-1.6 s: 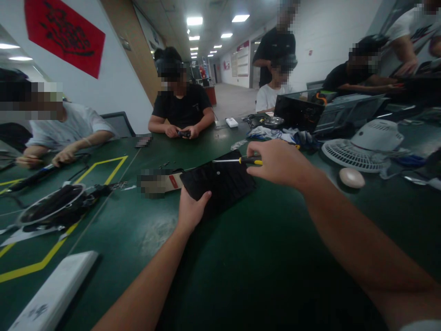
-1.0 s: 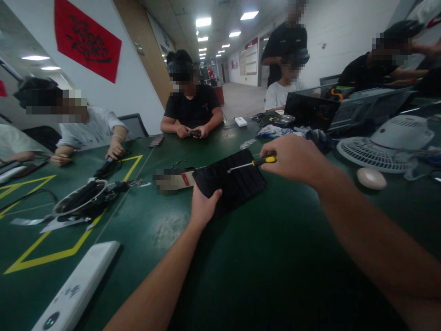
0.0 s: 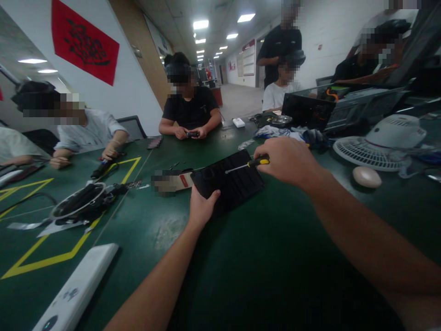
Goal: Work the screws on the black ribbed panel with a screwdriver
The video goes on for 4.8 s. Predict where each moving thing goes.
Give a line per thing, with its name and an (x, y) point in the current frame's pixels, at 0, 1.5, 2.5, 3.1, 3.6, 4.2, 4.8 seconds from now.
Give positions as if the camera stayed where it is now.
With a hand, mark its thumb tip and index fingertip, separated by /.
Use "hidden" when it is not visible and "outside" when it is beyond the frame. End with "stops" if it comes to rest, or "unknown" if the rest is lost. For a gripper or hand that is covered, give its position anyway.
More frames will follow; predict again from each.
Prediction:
right hand: (260, 163)/(255, 160) (259, 163)/(252, 160) (265, 161)/(258, 160) (264, 162)/(258, 158) (265, 164)/(263, 160) (267, 162)/(263, 158) (265, 164)/(260, 159)

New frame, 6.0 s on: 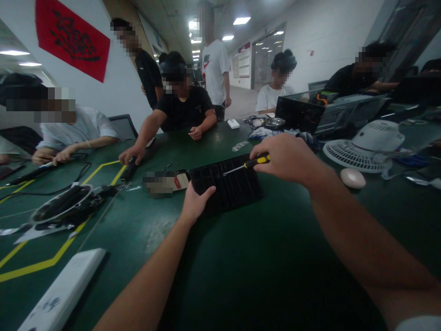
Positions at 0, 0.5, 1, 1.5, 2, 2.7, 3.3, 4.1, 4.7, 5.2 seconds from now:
right hand: (257, 164)/(251, 161) (257, 162)/(250, 159) (256, 165)/(250, 162) (253, 167)/(256, 167) (264, 163)/(260, 158) (254, 165)/(255, 163) (254, 165)/(253, 162) (255, 167)/(256, 165) (263, 162)/(261, 157) (255, 165)/(251, 161)

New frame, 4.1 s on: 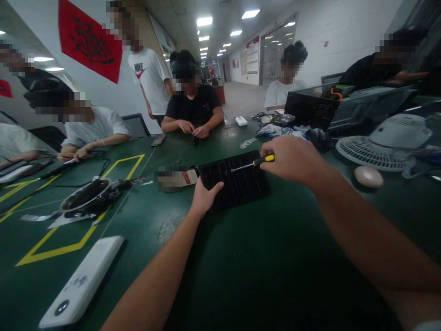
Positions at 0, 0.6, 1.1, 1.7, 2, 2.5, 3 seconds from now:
right hand: (263, 163)/(264, 161) (271, 158)/(270, 153) (263, 161)/(259, 157) (262, 161)/(262, 160) (260, 164)/(263, 167) (267, 157)/(266, 154) (263, 161)/(260, 159)

